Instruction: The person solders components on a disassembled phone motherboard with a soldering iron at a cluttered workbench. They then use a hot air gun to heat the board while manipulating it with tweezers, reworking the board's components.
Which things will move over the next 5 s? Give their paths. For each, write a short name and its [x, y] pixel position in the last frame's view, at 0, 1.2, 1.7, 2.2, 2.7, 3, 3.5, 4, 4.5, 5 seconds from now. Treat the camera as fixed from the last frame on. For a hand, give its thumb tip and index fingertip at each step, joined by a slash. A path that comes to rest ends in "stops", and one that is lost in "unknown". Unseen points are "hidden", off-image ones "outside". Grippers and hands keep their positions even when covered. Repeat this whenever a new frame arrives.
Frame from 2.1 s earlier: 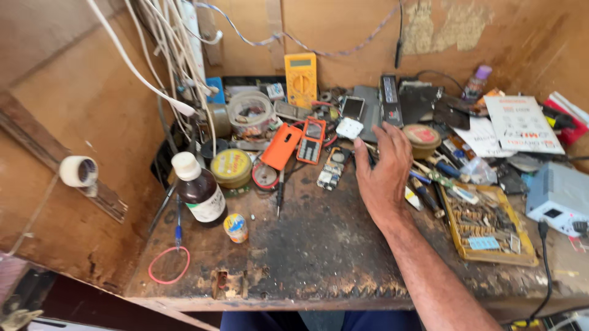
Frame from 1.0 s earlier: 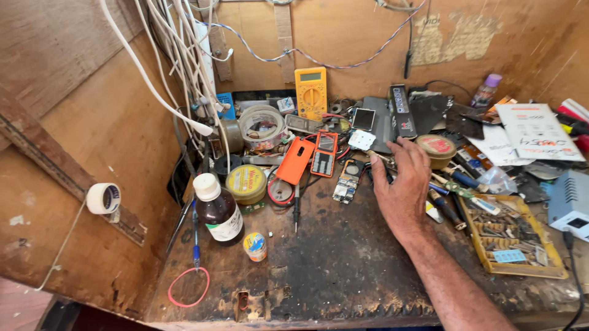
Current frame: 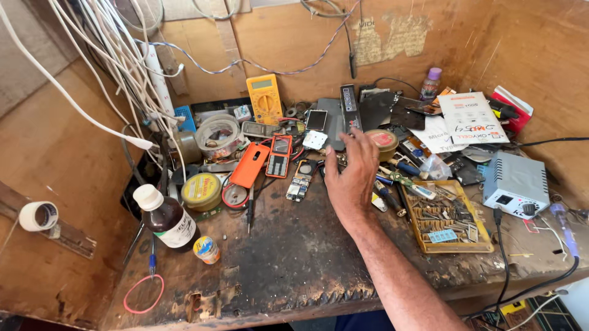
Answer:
hot air gun with black handle and red hose: hidden [302, 157] [301, 161] [295, 168] [293, 177] [254, 144] [236, 127] [250, 126] [262, 121] [249, 111]
left hand: [111, 188]/[105, 150] [265, 192]/[278, 152] [217, 259]/[209, 225] [207, 242]/[205, 208] [318, 186]/[291, 151] [272, 133]/[265, 123] [255, 103]/[258, 118] [271, 113]/[281, 129] [280, 107]/[284, 125] [271, 102]/[276, 116]
right hand: [331, 151]/[343, 135] [310, 152]/[314, 131] [301, 156]/[307, 136] [307, 168]/[303, 142] [302, 174]/[299, 146] [333, 149]/[364, 124] [344, 144]/[356, 141] [320, 165]/[315, 157] [336, 146]/[342, 142] [333, 149]/[339, 144]

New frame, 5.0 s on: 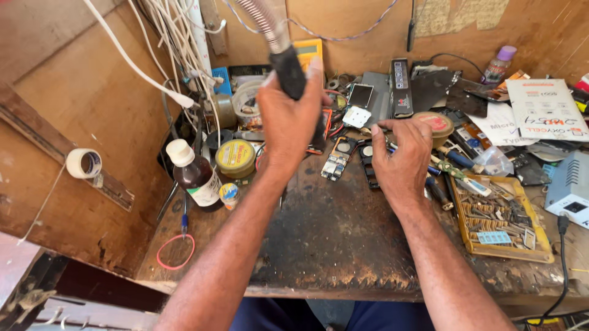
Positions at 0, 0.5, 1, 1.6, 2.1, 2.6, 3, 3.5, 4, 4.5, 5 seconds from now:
hot air gun with black handle and red hose: [292, 78] [292, 93] [317, 104] [292, 105] [305, 98] [290, 92] [293, 99] [325, 104] [296, 89] [291, 99] [313, 98]
left hand: [317, 70]/[320, 86] [323, 81]/[327, 97] [336, 89]/[335, 108] [324, 88]/[325, 106] [327, 88]/[325, 106] [330, 81]/[332, 102] [328, 88]/[330, 108] [349, 91]/[343, 111] [328, 82]/[330, 102] [329, 88]/[329, 107] [336, 87]/[335, 107]
right hand: [374, 130]/[381, 125] [376, 128]/[384, 126] [380, 124]/[386, 124] [383, 120]/[388, 120] [385, 121]/[390, 121] [395, 121]/[398, 121] [396, 120]/[400, 118] [392, 118]/[396, 117] [395, 120]/[399, 119] [390, 121]/[395, 121] [386, 122]/[392, 118]

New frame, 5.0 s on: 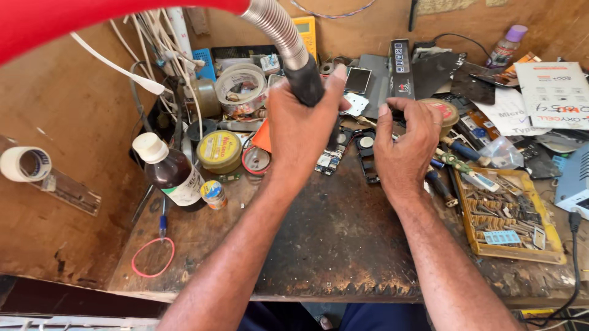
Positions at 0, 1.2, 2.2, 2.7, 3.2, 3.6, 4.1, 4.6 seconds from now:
hot air gun with black handle and red hose: [306, 85] [300, 71] [316, 72] [293, 68] [323, 82] [324, 75] [313, 74] [325, 74]
left hand: [332, 72]/[330, 94] [332, 66]/[328, 86] [341, 61]/[336, 82] [336, 63]/[334, 88] [348, 65]/[344, 92] [345, 64]/[343, 86] [345, 69]/[343, 90] [347, 61]/[343, 84]
right hand: [385, 110]/[391, 106] [398, 102]/[403, 101] [401, 105]/[404, 103] [397, 107]/[404, 106] [395, 107]/[399, 106] [402, 113]/[405, 109] [419, 119]/[419, 114] [410, 111]/[412, 108]

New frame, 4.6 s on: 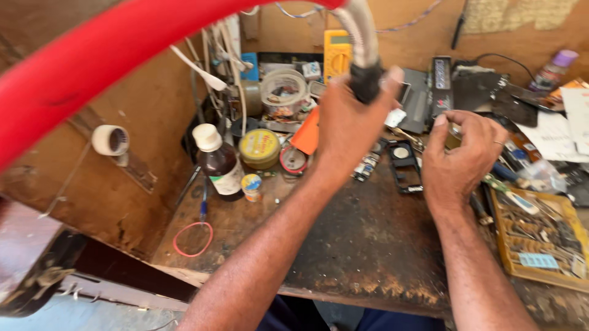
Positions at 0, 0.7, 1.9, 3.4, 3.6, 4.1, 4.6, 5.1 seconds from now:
hot air gun with black handle and red hose: [366, 84] [350, 83] [360, 97] [347, 84] [339, 94] [351, 89] [342, 83] [340, 89]
left hand: [390, 73]/[383, 94] [380, 79]/[370, 101] [388, 88]/[380, 110] [378, 76]/[371, 100] [382, 81]/[375, 104] [378, 83]/[371, 106] [377, 80]/[372, 103] [383, 82]/[376, 98]
right hand: [445, 127]/[447, 125] [434, 124]/[439, 124] [439, 125]/[441, 126] [437, 128]/[439, 128] [434, 125]/[437, 125] [442, 125]/[445, 124] [464, 135]/[463, 136] [458, 132]/[458, 136]

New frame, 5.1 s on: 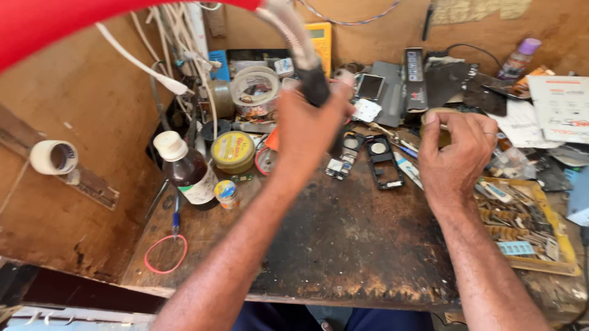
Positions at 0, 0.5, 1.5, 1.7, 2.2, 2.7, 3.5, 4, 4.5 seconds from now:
hot air gun with black handle and red hose: [314, 85] [329, 77] [335, 80] [316, 85] [328, 83] [302, 81] [331, 85] [307, 75] [336, 86]
left hand: [357, 78]/[351, 93] [356, 72]/[351, 92] [362, 75]/[355, 95] [357, 81]/[352, 101] [357, 72]/[349, 96] [349, 79]/[345, 95] [364, 77]/[353, 101] [355, 70]/[348, 94] [361, 81]/[351, 105]

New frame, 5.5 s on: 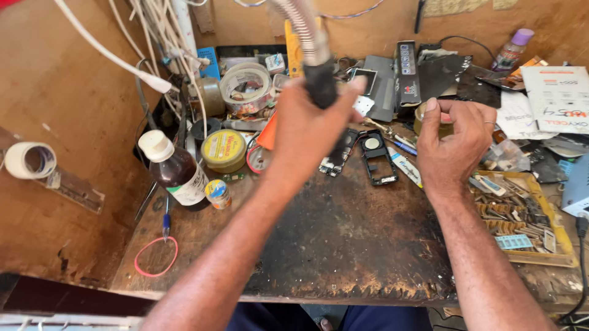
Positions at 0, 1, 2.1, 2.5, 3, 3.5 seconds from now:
hot air gun with black handle and red hose: [320, 85] [314, 86] [311, 71] [285, 63] [313, 73] [301, 66]
left hand: [356, 75]/[348, 95] [353, 77]/[345, 100] [342, 69]/[339, 92] [332, 57]/[332, 78] [348, 68]/[340, 83] [338, 64]/[337, 85]

